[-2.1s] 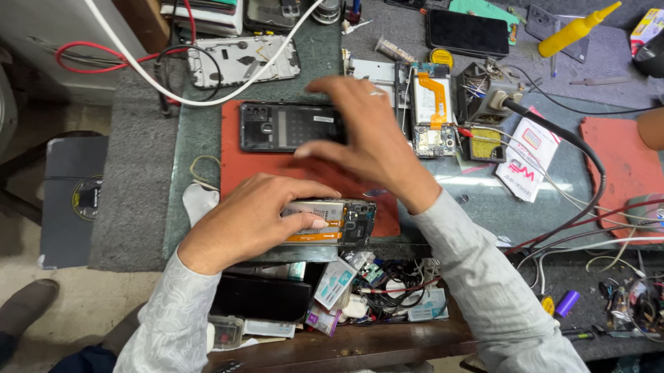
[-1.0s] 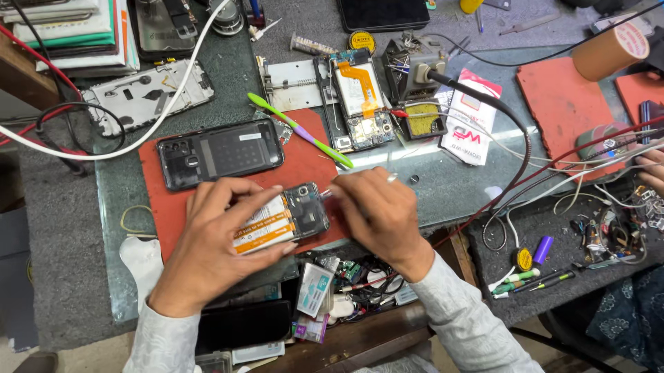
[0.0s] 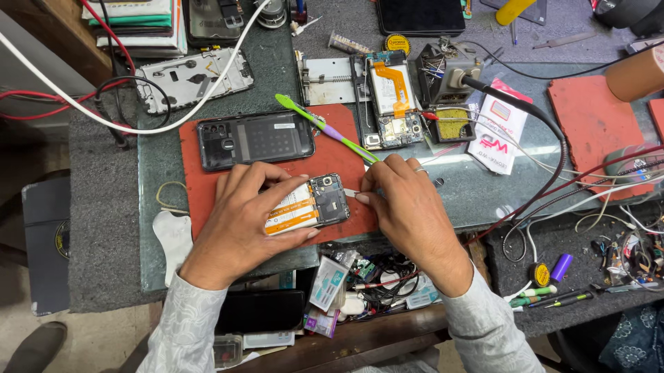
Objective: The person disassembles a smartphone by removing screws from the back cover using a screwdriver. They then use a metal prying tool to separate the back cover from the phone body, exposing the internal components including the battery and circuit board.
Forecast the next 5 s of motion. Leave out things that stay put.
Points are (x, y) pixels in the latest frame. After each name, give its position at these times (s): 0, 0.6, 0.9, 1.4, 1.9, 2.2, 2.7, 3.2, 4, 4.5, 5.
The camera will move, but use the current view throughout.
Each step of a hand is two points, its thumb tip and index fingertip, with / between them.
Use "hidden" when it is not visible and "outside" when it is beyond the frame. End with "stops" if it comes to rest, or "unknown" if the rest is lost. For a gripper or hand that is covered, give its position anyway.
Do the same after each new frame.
opened smartphone with white battery and two orange strips: (288, 208) (286, 211) (287, 211) (191, 269) (168, 270) (189, 264) (302, 226) (298, 218) (305, 231) (300, 232) (299, 233)
small SIM tray: (353, 194) (270, 54) hidden hidden hidden hidden hidden hidden hidden hidden hidden
left hand: (309, 238)/(305, 181) (309, 241)/(302, 183) (313, 240)/(304, 182) (209, 291)/(194, 238) (195, 292)/(169, 257) (219, 278)/(197, 242) (303, 246)/(302, 201) (311, 233)/(306, 186) (313, 253)/(315, 198) stops
right hand: (362, 196)/(371, 187) (282, 56)/(289, 52) (229, 25)/(229, 21) (249, 295)/(238, 288) (400, 320)/(420, 319) (405, 315)/(425, 321) (489, 292)/(497, 314) (464, 270)/(482, 297) (457, 274)/(466, 283) (433, 160)/(433, 145) (426, 157)/(430, 148)

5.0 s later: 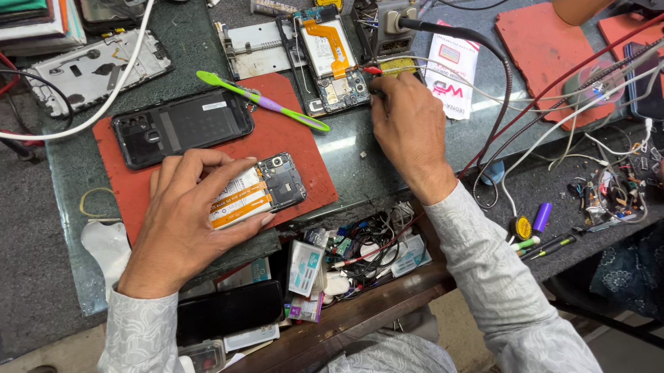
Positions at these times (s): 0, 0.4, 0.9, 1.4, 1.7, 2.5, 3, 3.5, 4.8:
precision screwdriver with pink cap: hidden (365, 49) (365, 49) (365, 68) (373, 67) (383, 76) (391, 100) (405, 127) (339, 90)
dismantled phone with blue circuit board and bent orange ribbon: (332, 59) (332, 59) (332, 59) (332, 59) (349, 68) (345, 59) (340, 55) (332, 57) (350, 53)
left hand: (265, 221)/(251, 162) (265, 222)/(253, 162) (266, 220)/(252, 161) (311, 187)/(292, 150) (356, 124)/(359, 114) (362, 120)/(345, 98) (355, 111)/(336, 94) (356, 114)/(338, 95) (329, 161)/(308, 160)
right hand: (373, 97)/(376, 86) (369, 93)/(380, 93) (379, 109)/(394, 108) (378, 102)/(391, 105) (387, 110)/(399, 112) (389, 112)/(400, 114) (400, 133)/(413, 132) (414, 159)/(430, 158) (354, 145)/(338, 112)

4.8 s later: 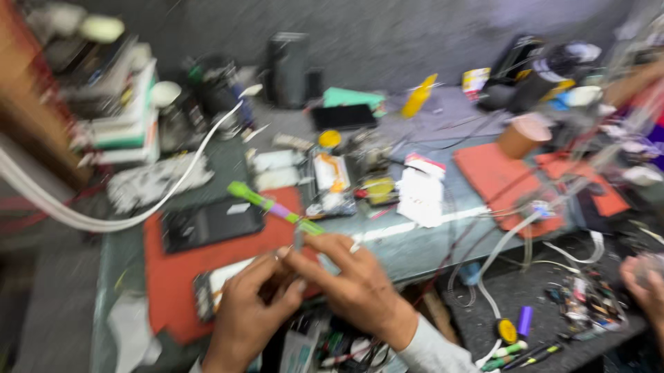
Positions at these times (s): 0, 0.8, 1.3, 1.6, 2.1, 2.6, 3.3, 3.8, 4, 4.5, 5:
opened smartphone with white battery and two orange strips: (237, 284) (223, 309) (218, 321) (227, 321) (229, 320) (229, 322) (236, 323) stops
precision screwdriver with pink cap: (298, 242) (289, 249) (296, 252) (271, 285) (225, 308) (215, 323) (207, 317) (210, 315) (207, 320) (209, 313) (212, 330)
left hand: (302, 290)/(286, 289) (248, 337)/(231, 286) (231, 361)/(213, 292) (222, 368)/(209, 296) (232, 359)/(212, 292) (234, 360)/(219, 298) (231, 360)/(219, 309) (229, 360)/(221, 312) (228, 360)/(219, 314) (227, 361)/(221, 311) (227, 358)/(219, 320)
right hand: (315, 279)/(298, 257) (289, 252)/(283, 224) (294, 257)/(295, 227) (272, 296)/(273, 257) (231, 317)/(214, 279) (222, 335)/(205, 300) (214, 325)/(195, 309) (210, 325)/(189, 308) (218, 325)/(189, 312) (225, 321)/(187, 303) (213, 329)/(185, 315)

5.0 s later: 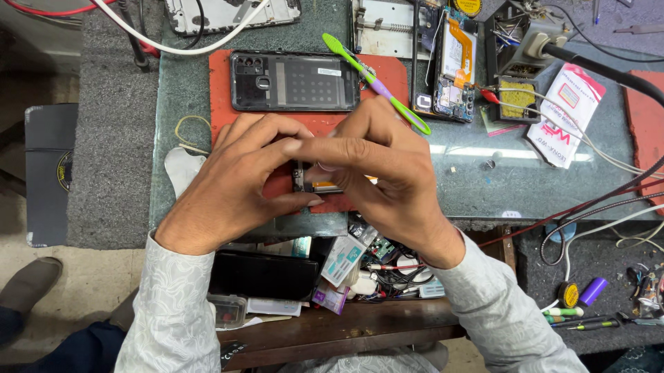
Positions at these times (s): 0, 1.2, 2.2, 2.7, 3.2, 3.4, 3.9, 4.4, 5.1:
precision screwdriver with pink cap: (320, 171) (318, 150) (335, 136) (322, 140) (311, 139) (314, 139) (320, 136) (311, 142) (311, 136)
left hand: (307, 204)/(312, 159) (309, 204)/(314, 145) (297, 150)/(295, 139) (296, 153)/(295, 141) (291, 156)/(298, 137) (295, 155)/(299, 140) (293, 155)/(296, 143) (296, 157)/(297, 141) (294, 156)/(299, 133)
right hand: (316, 170)/(294, 138) (326, 172)/(301, 111) (330, 154)/(333, 97) (309, 160)/(312, 107) (301, 163)/(294, 115) (309, 151)/(299, 108) (304, 149)/(302, 101) (307, 154)/(299, 113) (324, 152)/(294, 106)

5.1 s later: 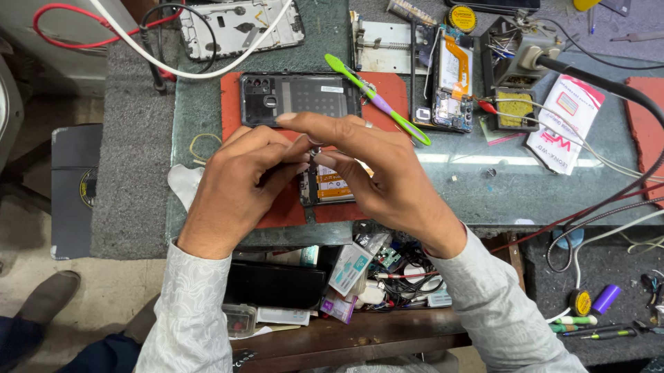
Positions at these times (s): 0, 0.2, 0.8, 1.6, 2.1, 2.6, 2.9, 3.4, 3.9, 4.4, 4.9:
precision screwdriver with pink cap: (314, 151) (317, 156) (322, 157) (321, 155) (322, 149) (342, 144) (369, 138) (400, 153) stops
left hand: (300, 170)/(304, 149) (300, 171)/(304, 154) (300, 170)/(301, 158) (303, 173)/(302, 162) (297, 166)/(300, 158) (301, 164)/(299, 156) (309, 174)/(306, 163) (311, 183)/(302, 168) (316, 181)/(303, 169) (320, 182)/(309, 169) (316, 140)/(312, 128)
right hand: (327, 166)/(298, 126) (314, 166)/(299, 126) (327, 161)/(303, 131) (332, 148)/(309, 112) (322, 162)/(310, 106) (341, 155)/(343, 101) (364, 147)/(391, 102) (400, 155)/(432, 110) (399, 158)/(427, 113) (397, 159)/(423, 114) (396, 159)/(422, 115)

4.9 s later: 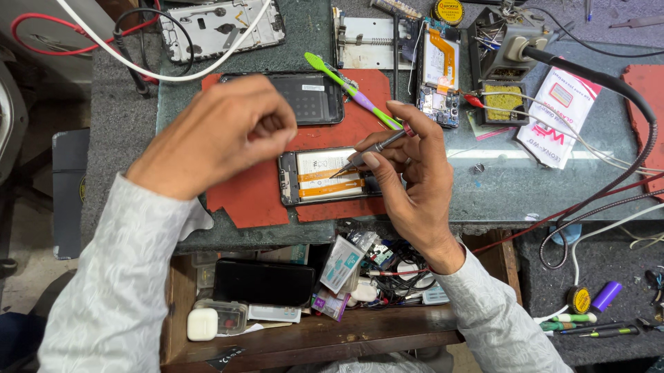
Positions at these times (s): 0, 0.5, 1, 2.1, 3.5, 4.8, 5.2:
precision screwdriver with pink cap: (373, 150) (370, 153) (370, 152) (293, 121) (278, 135) (280, 129) (276, 133)
left hand: (289, 138)/(285, 126) (295, 110)/(292, 103) (295, 112)/(285, 101) (298, 212)/(281, 140) (298, 211)/(281, 143) stops
right hand: (372, 156)/(396, 109) (370, 156)/(394, 109) (371, 155)/(394, 109) (297, 131)/(287, 74) (274, 135)/(251, 107) (283, 126)/(255, 87) (274, 135)/(249, 104)

